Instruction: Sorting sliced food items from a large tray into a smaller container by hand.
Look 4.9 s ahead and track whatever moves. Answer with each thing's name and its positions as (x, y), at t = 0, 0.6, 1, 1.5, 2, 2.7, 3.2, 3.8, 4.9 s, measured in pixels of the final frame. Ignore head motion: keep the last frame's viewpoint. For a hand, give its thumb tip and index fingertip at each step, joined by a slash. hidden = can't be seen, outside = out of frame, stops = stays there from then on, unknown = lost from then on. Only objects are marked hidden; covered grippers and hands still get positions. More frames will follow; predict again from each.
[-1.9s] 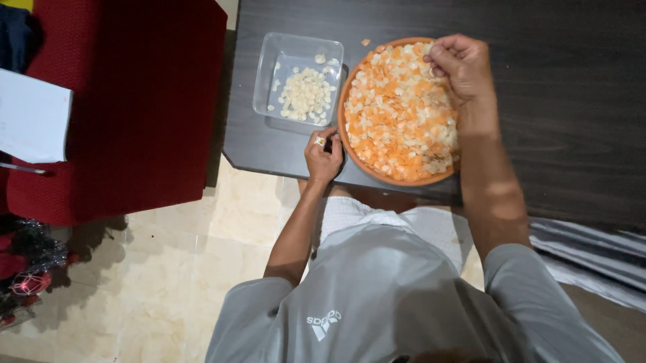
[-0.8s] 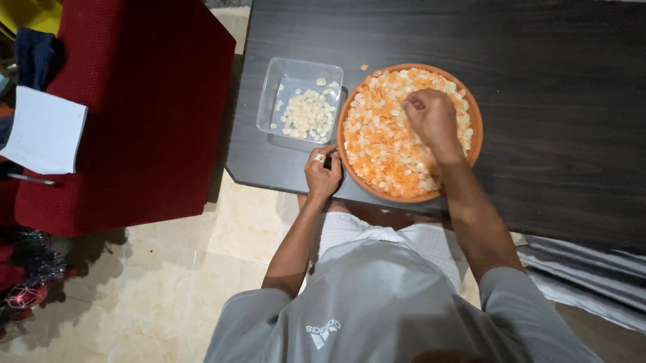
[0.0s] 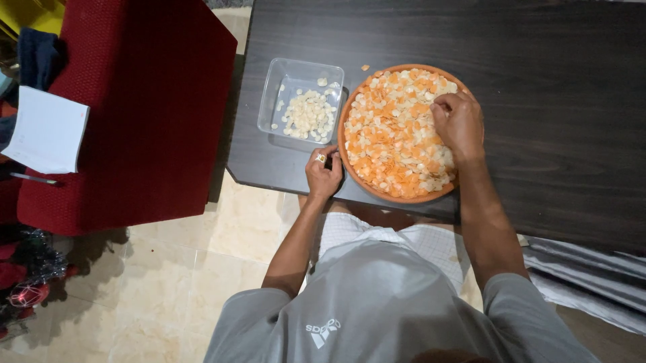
pale round food slice: hidden hidden hidden (445, 94) (436, 96) (399, 112) (325, 108) hidden hidden
left hand: (336, 154)/(337, 148) (336, 153)/(337, 149) (336, 154)/(336, 149) (335, 155)/(338, 147) (335, 155)/(338, 148) (337, 153)/(338, 149) (336, 153)/(338, 148) (365, 143)/(367, 138) (427, 104)/(426, 108)
right hand: (432, 108)/(435, 105) (432, 109)/(433, 103) (426, 111)/(428, 108) (448, 84)/(445, 87) (439, 90)/(445, 92) (401, 114)/(396, 107) (331, 109)/(324, 109) (473, 116)/(471, 119) (514, 131)/(512, 134)

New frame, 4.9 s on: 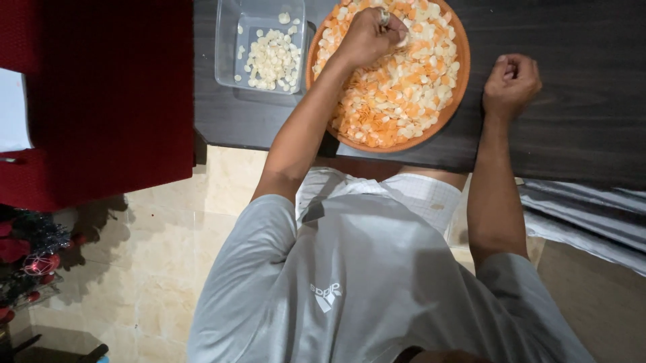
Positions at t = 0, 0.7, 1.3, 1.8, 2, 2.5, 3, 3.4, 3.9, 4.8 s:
pale round food slice: (403, 40) (322, 40) (267, 56) hidden hidden hidden hidden hidden hidden hidden
pale round food slice: hidden hidden hidden hidden hidden hidden (354, 37) (263, 40) hidden hidden
left hand: (403, 31)/(403, 36) (321, 37)/(324, 32) (265, 54)/(265, 52) (316, 35)/(320, 35) (357, 43)/(360, 41) (363, 43)/(368, 49) (352, 36)/(347, 49) (263, 38)/(269, 37) (275, 45)/(277, 32) (378, 29)/(371, 42)

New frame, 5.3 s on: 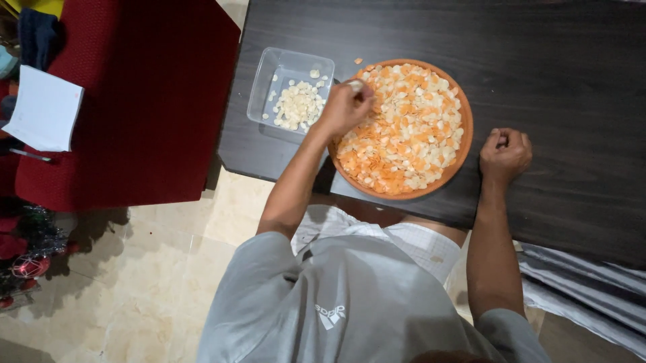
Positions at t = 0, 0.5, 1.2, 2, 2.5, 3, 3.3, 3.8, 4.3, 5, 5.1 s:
pale round food slice: (372, 99) (298, 101) hidden hidden hidden hidden hidden hidden hidden hidden hidden
pale round food slice: hidden hidden hidden hidden (385, 92) (297, 99) hidden hidden hidden hidden hidden
left hand: (367, 99)/(368, 106) (290, 103)/(297, 98) (367, 100)/(367, 111) (396, 93)/(392, 96) (381, 95)/(381, 105) (294, 104)/(297, 96) (298, 102)/(304, 93) (357, 83)/(354, 90) (380, 88)/(381, 92) (375, 94)/(363, 108) (372, 97)/(365, 103)

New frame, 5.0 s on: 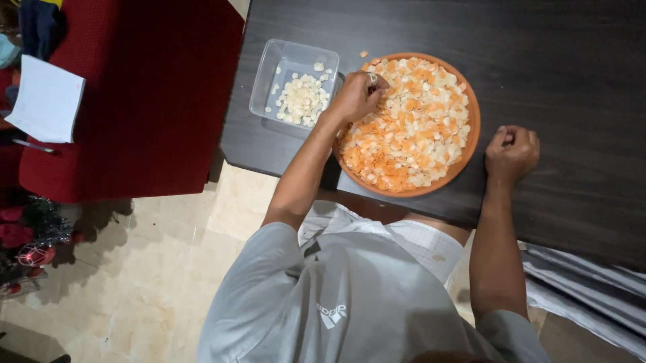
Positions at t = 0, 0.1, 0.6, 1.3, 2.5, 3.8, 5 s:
pale round food slice: (387, 92) (384, 92) (298, 85) hidden hidden hidden hidden
left hand: (381, 89)/(369, 103) (378, 92)/(371, 98) (294, 87)/(300, 83) (322, 84)/(326, 77) (395, 99)/(396, 104) (401, 89)/(402, 94) (402, 92)/(400, 104)

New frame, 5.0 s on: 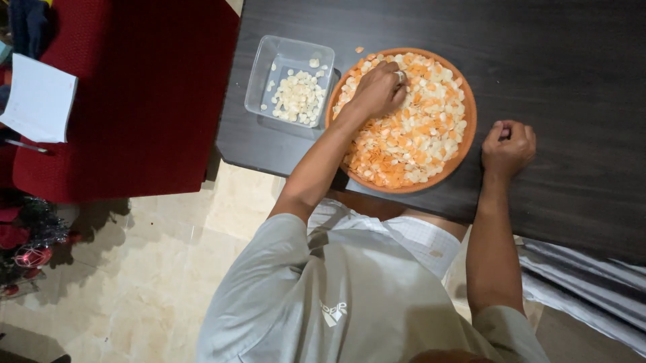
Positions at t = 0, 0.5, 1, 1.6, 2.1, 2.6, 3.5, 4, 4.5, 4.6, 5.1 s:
pale round food slice: hidden (319, 87) (288, 95) hidden hidden hidden hidden hidden hidden hidden hidden
pale round food slice: hidden hidden hidden hidden hidden hidden (398, 79) (291, 95) hidden hidden hidden
left hand: (398, 88)/(396, 100) (316, 88)/(322, 93) (281, 95)/(279, 98) (295, 87)/(298, 73) (411, 79)/(416, 83) (426, 93)/(439, 89) (400, 76)/(397, 81) (288, 92)/(285, 94) (289, 96)/(284, 103) (295, 91)/(291, 93) (425, 86)/(418, 92)

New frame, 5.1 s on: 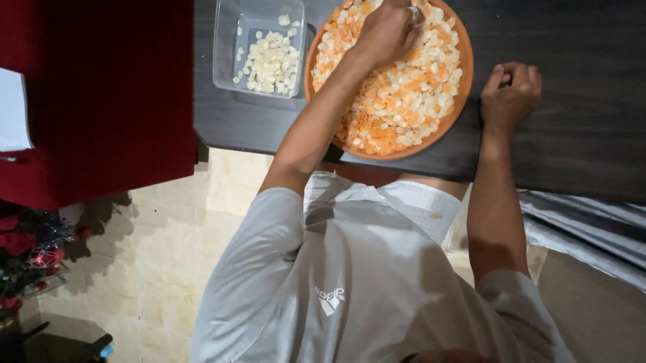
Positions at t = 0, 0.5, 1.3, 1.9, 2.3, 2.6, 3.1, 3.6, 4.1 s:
pale round food slice: hidden hidden (333, 25) (259, 59) hidden hidden hidden hidden hidden
pale round food slice: hidden hidden hidden hidden hidden hidden hidden (369, 38) (289, 51)
left hand: (416, 26)/(408, 35) (414, 29)/(415, 39) (328, 25)/(331, 16) (248, 68)/(260, 52) (281, 52)/(280, 33) (373, 43)/(377, 40) (387, 45)/(386, 54) (369, 33)/(372, 32) (285, 39)/(286, 33)

